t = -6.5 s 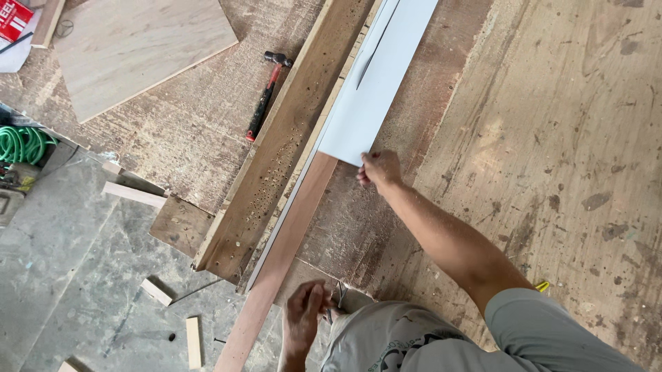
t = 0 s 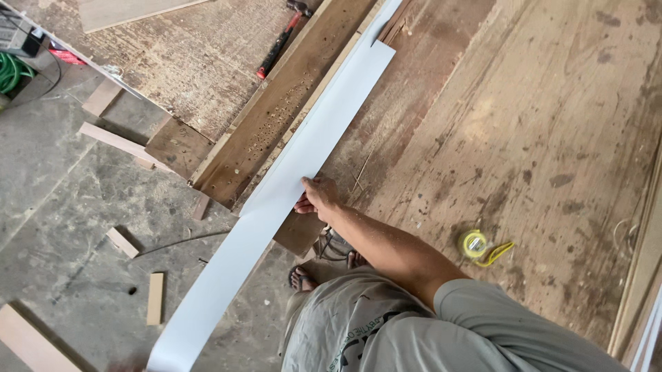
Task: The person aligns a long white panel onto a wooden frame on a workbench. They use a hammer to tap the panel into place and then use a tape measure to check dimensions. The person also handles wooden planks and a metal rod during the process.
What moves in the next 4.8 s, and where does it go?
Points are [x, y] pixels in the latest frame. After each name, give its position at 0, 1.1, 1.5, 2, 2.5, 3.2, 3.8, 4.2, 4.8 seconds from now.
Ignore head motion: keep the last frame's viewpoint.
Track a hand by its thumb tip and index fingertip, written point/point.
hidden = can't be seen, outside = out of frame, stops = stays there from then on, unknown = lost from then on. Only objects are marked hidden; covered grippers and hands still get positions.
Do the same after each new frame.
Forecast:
long white panel: [277, 196] [265, 234] [270, 218] [254, 251] [235, 261] [274, 190] [282, 174] [289, 165] [295, 165]
red and black hammer: [281, 40] [281, 40] [281, 34] outside [324, 43] [375, 115] [371, 95] stops
left hand: [147, 327]/[169, 324] [298, 216]/[292, 199] [299, 198]/[294, 197] [301, 208]/[295, 195] [292, 215]/[288, 197] [289, 219]/[282, 199] [304, 197]/[307, 172] [300, 203]/[301, 181] [261, 254]/[264, 237]
right hand: [303, 183]/[301, 191] [278, 49]/[271, 56] [259, 56]/[271, 58] outside unknown

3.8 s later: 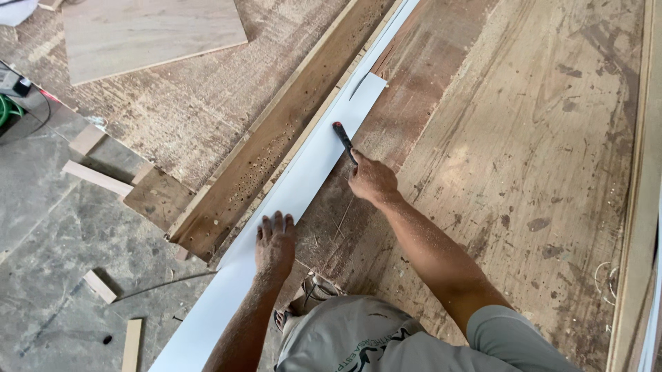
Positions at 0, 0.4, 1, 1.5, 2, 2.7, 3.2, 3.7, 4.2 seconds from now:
long white panel: [264, 225] [270, 216] [277, 215] [295, 185] [301, 179] [312, 168] [307, 176] [312, 168] [316, 160]
left hand: [285, 247]/[289, 222] [282, 254]/[283, 232] [241, 310]/[245, 292] [288, 240]/[292, 223] [246, 306]/[246, 289] [283, 246]/[288, 227] [247, 314]/[251, 280] [251, 299]/[254, 280] [293, 234]/[296, 220]
right hand: [356, 176]/[352, 158] [352, 178]/[350, 160] [354, 175]/[353, 154] [352, 182]/[348, 166] [351, 178]/[349, 158] [352, 180]/[351, 159] [351, 178]/[349, 158] [351, 174]/[350, 155] [352, 187]/[348, 171]

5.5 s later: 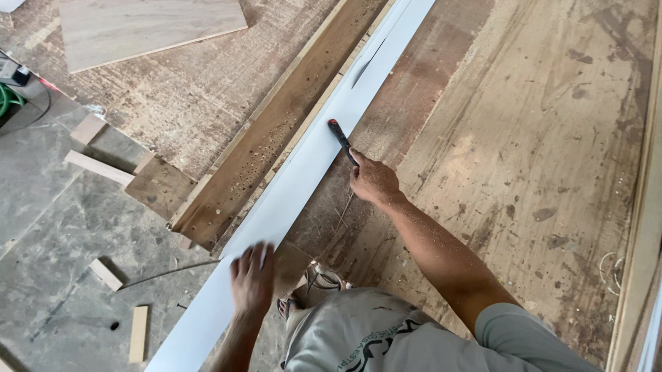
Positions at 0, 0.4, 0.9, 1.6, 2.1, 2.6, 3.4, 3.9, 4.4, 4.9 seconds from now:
long white panel: [316, 155] [325, 138] [348, 105] [310, 162] [317, 156] [334, 124] [334, 128] [326, 137] [337, 121] [342, 114]
red and black hammer: [346, 147] [345, 143] [342, 153] [344, 146] [344, 150] [342, 148] [336, 159] [336, 161] [373, 155] [389, 163]
left hand: [269, 264]/[270, 250] [237, 306]/[242, 293] [295, 232]/[298, 214] [242, 308]/[243, 290] [298, 224]/[302, 214] [246, 293]/[248, 283] [303, 228]/[300, 215] [282, 248]/[282, 239] [305, 222]/[306, 210] [305, 204]/[309, 195]
right hand: [356, 176]/[352, 158] [354, 170]/[350, 151] [351, 179]/[349, 158] [351, 173]/[350, 152] [354, 179]/[349, 163] [350, 177]/[349, 155] [348, 188]/[346, 175] [349, 189]/[345, 171] [380, 186]/[377, 168] [310, 217]/[310, 225]

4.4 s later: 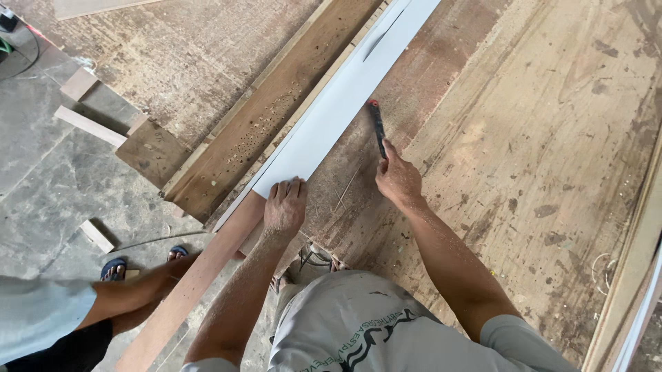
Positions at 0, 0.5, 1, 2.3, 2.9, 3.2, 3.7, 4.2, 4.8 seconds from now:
long white panel: [344, 95] [351, 88] [353, 80] [396, 25] [411, 20] [419, 17] [468, 90] [460, 130] [464, 129]
red and black hammer: [380, 134] [397, 149] stops
long reddish wooden plank: [230, 236] [230, 236] [230, 236] [230, 236] [230, 236] [230, 236] [230, 236] [289, 157] [292, 150]
left hand: [302, 198]/[304, 186] [304, 180]/[308, 171] [293, 195]/[297, 177] [291, 247]/[280, 220] [291, 248]/[282, 220] [292, 247]/[280, 221] [276, 242]/[265, 224] [236, 262]/[209, 248] [225, 272]/[199, 257]
right hand: [383, 167]/[382, 148] [308, 194]/[307, 202] [298, 190]/[297, 198] [364, 100]/[358, 106] [384, 79]/[377, 81] [393, 79]/[390, 77] [426, 201]/[426, 209] [410, 246]/[410, 258] [418, 245]/[421, 250]

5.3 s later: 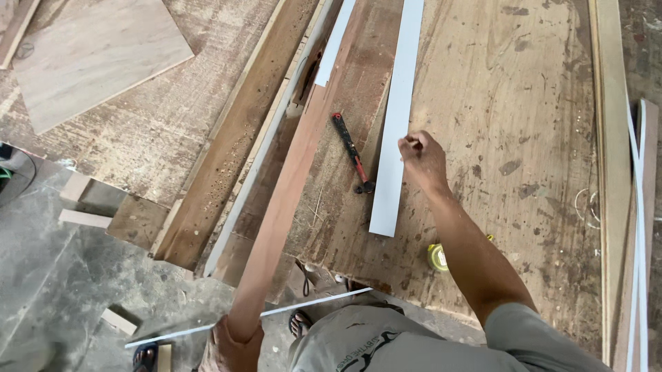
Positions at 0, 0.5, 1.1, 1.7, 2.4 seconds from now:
long reddish wooden plank: [293, 176] [321, 206] [318, 253] [323, 248] [323, 248]
left hand: [260, 333]/[232, 325] [309, 342]/[278, 332] [297, 337]/[300, 328] [307, 287]/[316, 273] [301, 297]/[301, 287]
right hand: [401, 145]/[405, 147] [370, 193]/[371, 199] [397, 323]/[401, 323] outside [440, 370]/[440, 370]

